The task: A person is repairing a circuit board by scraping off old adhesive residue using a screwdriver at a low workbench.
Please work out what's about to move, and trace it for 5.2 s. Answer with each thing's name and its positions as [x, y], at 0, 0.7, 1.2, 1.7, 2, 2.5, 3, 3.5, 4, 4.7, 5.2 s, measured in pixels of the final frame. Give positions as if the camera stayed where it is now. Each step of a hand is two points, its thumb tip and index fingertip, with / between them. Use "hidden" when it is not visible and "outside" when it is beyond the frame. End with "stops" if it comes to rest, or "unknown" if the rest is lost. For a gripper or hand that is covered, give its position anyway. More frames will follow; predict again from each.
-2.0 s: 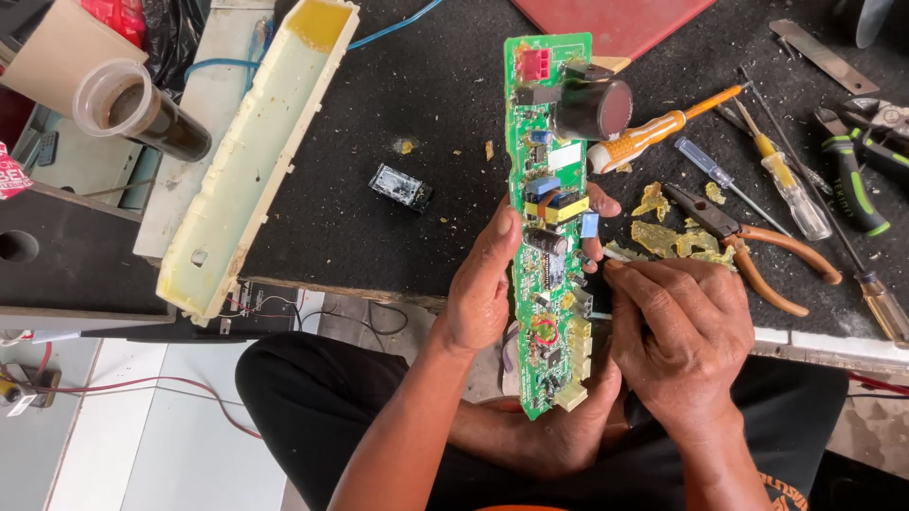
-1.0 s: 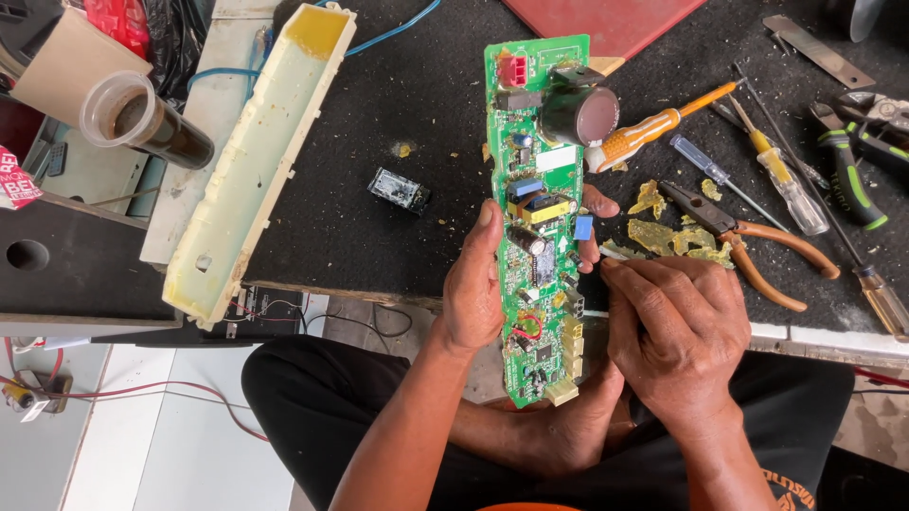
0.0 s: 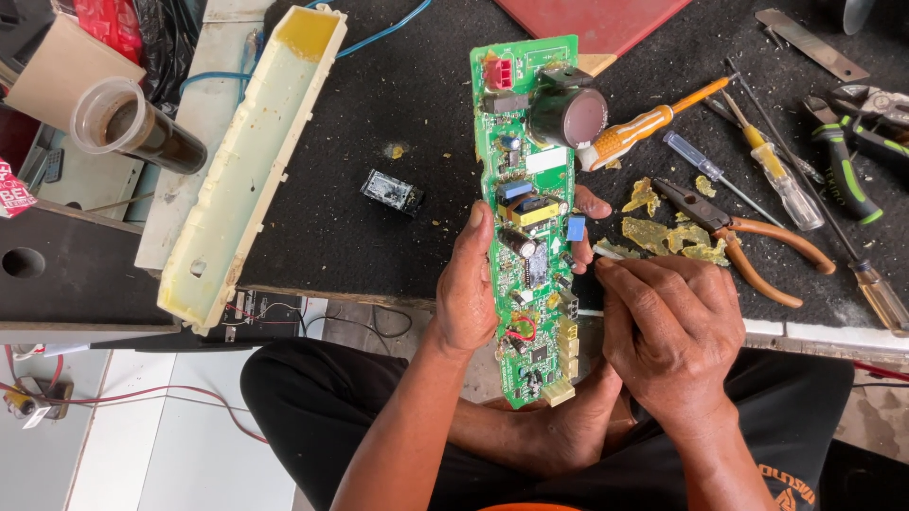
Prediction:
green circuit board: [533, 224] [509, 234] [514, 236] [515, 240] [518, 241] [521, 244] [523, 243] [517, 240] [521, 244] [519, 232] [517, 230]
blue clear-handled screwdriver: [716, 175] [716, 175] [716, 175] [716, 175] [716, 175] [716, 175] [716, 175] [716, 175] [716, 175] [741, 170] [693, 281]
left hand: [484, 206]/[582, 199] [452, 189]/[572, 185] [454, 194]/[572, 189] [457, 196]/[570, 194] [458, 197]/[571, 190] [462, 201]/[578, 197] [462, 203]/[579, 197] [458, 204]/[572, 192] [463, 208]/[569, 184] [464, 209]/[556, 185] [470, 217]/[558, 198]
right hand: [616, 269]/[602, 270] [642, 278]/[610, 269] [641, 281]/[611, 271] [644, 287]/[612, 274] [642, 289]/[613, 275] [644, 292]/[615, 278] [654, 313]/[621, 287] [680, 330]/[647, 323] [667, 276]/[680, 271] [767, 196]/[749, 153] [683, 290]/[679, 276]

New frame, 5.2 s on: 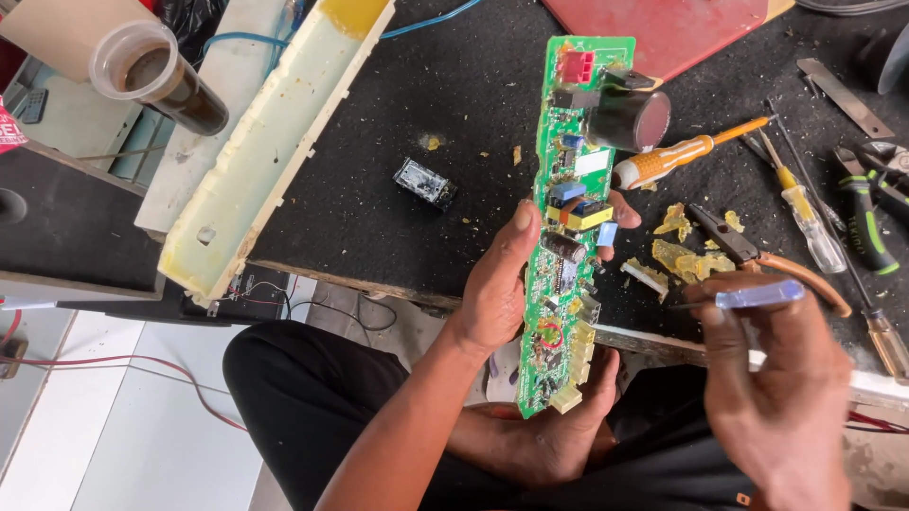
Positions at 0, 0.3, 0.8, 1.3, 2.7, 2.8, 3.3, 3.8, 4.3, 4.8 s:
blue clear-handled screwdriver: [724, 299] [752, 346] [699, 350] [673, 348] [772, 191] [774, 193] [794, 203] stops
yellow clear-handled screwdriver: [800, 202] [800, 202] [800, 202] [800, 202] [794, 192] [798, 198] [849, 229] [799, 362] [787, 375] [673, 366]
left hand: [529, 208]/[613, 202] [543, 210]/[612, 199] [545, 211]/[619, 222] [545, 214]/[611, 220] [518, 194]/[612, 203] [517, 189]/[611, 192] [516, 191]/[612, 202] [533, 198]/[619, 206] [533, 203]/[611, 205] [537, 203]/[612, 215]
right hand: [712, 307]/[709, 293] [689, 312]/[685, 314] [622, 315]/[651, 326] [602, 310]/[626, 323] [791, 192]/[796, 180] [795, 197]/[805, 186] [892, 207]/[845, 189] [740, 342]/[737, 353] [698, 341]/[722, 330] [614, 330]/[628, 321]

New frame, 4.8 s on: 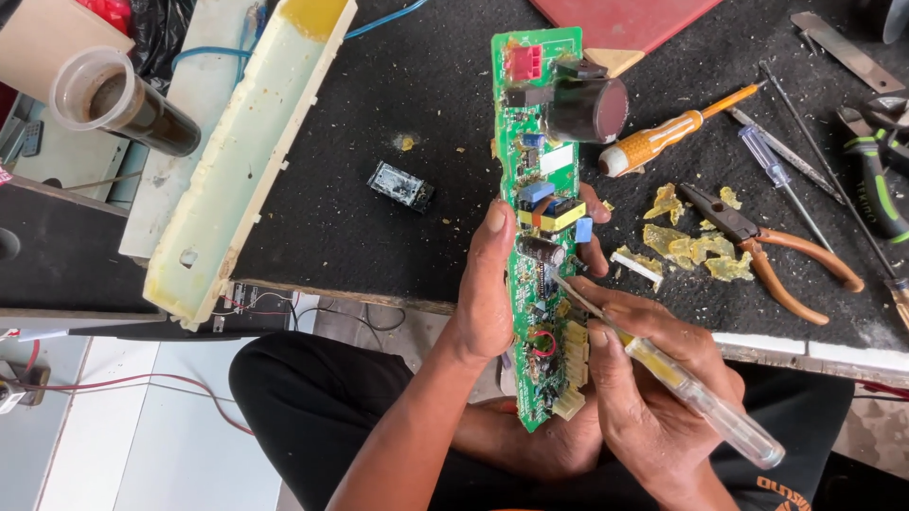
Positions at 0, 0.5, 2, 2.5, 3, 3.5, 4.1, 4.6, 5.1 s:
green circuit board: [543, 227] [545, 227] [553, 228] [551, 228] [552, 226] [560, 229] stops
yellow clear-handled screwdriver: [663, 369] [656, 374] [667, 376] [648, 378] [661, 353] [681, 341] [670, 359] [656, 367] [667, 359]
left hand: [504, 206]/[588, 210] [511, 211]/[589, 214] [502, 207]/[605, 219] [506, 212]/[601, 217] [504, 206]/[599, 215] [513, 205]/[606, 222] stops
right hand: [598, 333]/[612, 323] [586, 337]/[601, 326] [591, 335]/[599, 335] [578, 335]/[590, 332] [586, 321]/[604, 318] [606, 315]/[622, 309] [599, 326]/[609, 319] stops

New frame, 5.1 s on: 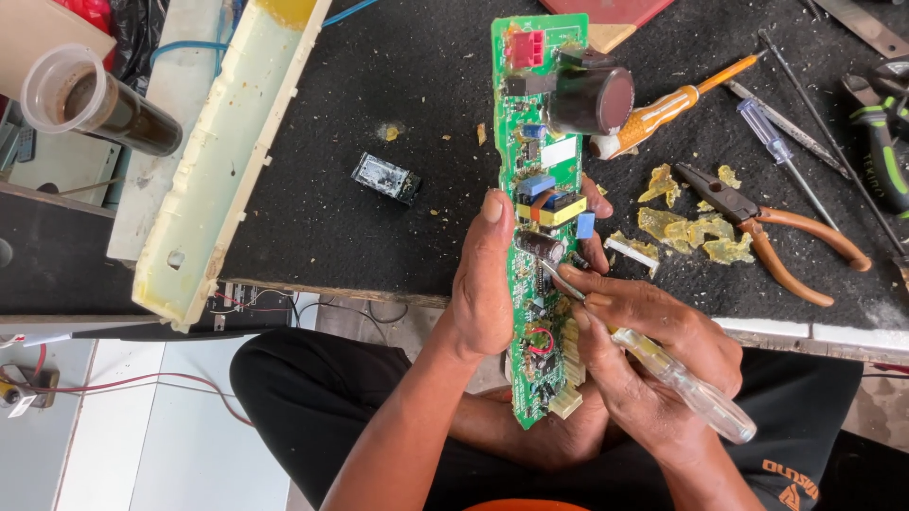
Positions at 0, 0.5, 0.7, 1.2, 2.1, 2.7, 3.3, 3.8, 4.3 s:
green circuit board: [543, 219] [545, 217] [545, 218] [543, 219] [550, 221] [549, 221] [548, 221] [520, 260] [541, 360]
yellow clear-handled screwdriver: [648, 353] [655, 356] [654, 359] [627, 379] [653, 367] [651, 373] [655, 376] [687, 510] outside
left hand: [494, 195]/[590, 207] [499, 197]/[596, 208] [498, 199]/[596, 209] [491, 197]/[598, 212] [504, 204]/[597, 211] [501, 204]/[597, 210] [499, 196]/[602, 212] [454, 196]/[576, 205] [479, 355]/[551, 246]
right hand: [584, 321]/[593, 314] [591, 328]/[606, 324] [590, 326]/[607, 323] [566, 347]/[579, 327] [586, 333]/[601, 333] [586, 339]/[592, 338] [587, 346]/[593, 345] [643, 463]/[621, 483] outside/[587, 476]

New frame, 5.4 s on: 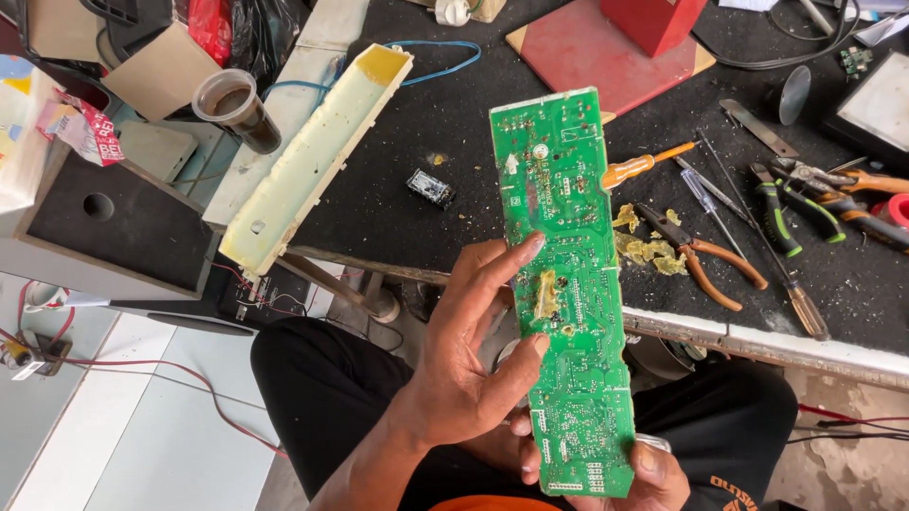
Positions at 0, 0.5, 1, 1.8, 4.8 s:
green circuit board: hidden hidden [585, 285] [606, 282] [612, 262]
yellow clear-handled screwdriver: hidden hidden [654, 430] [548, 414] hidden
yellow adhesive scrap: hidden [549, 296] [528, 290] hidden [552, 201]
left hand: [540, 335]/[534, 240] [543, 316]/[560, 266] [519, 294]/[512, 278] [558, 242]/[564, 213] [551, 226]/[567, 211]

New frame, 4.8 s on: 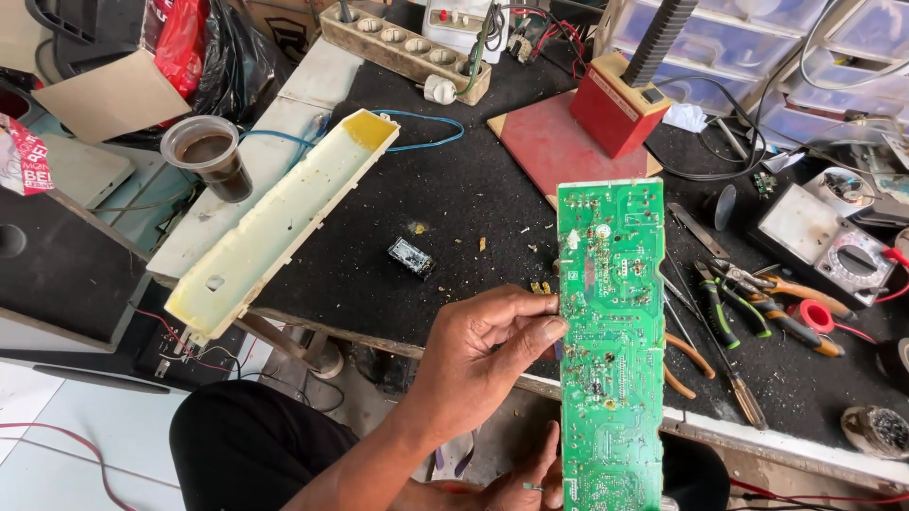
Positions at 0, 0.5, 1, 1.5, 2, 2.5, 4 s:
green circuit board: [612, 366] [590, 375] [562, 378] [507, 324] [488, 314] [487, 307] [480, 301]
yellow clear-handled screwdriver: hidden hidden hidden [547, 488] [557, 496] [565, 502] [670, 294]
left hand: [556, 327]/[567, 310] [548, 284]/[547, 264] [524, 266]/[534, 241] [468, 241]/[538, 251] [451, 231]/[513, 232] [449, 232]/[511, 227] [441, 234]/[500, 232]

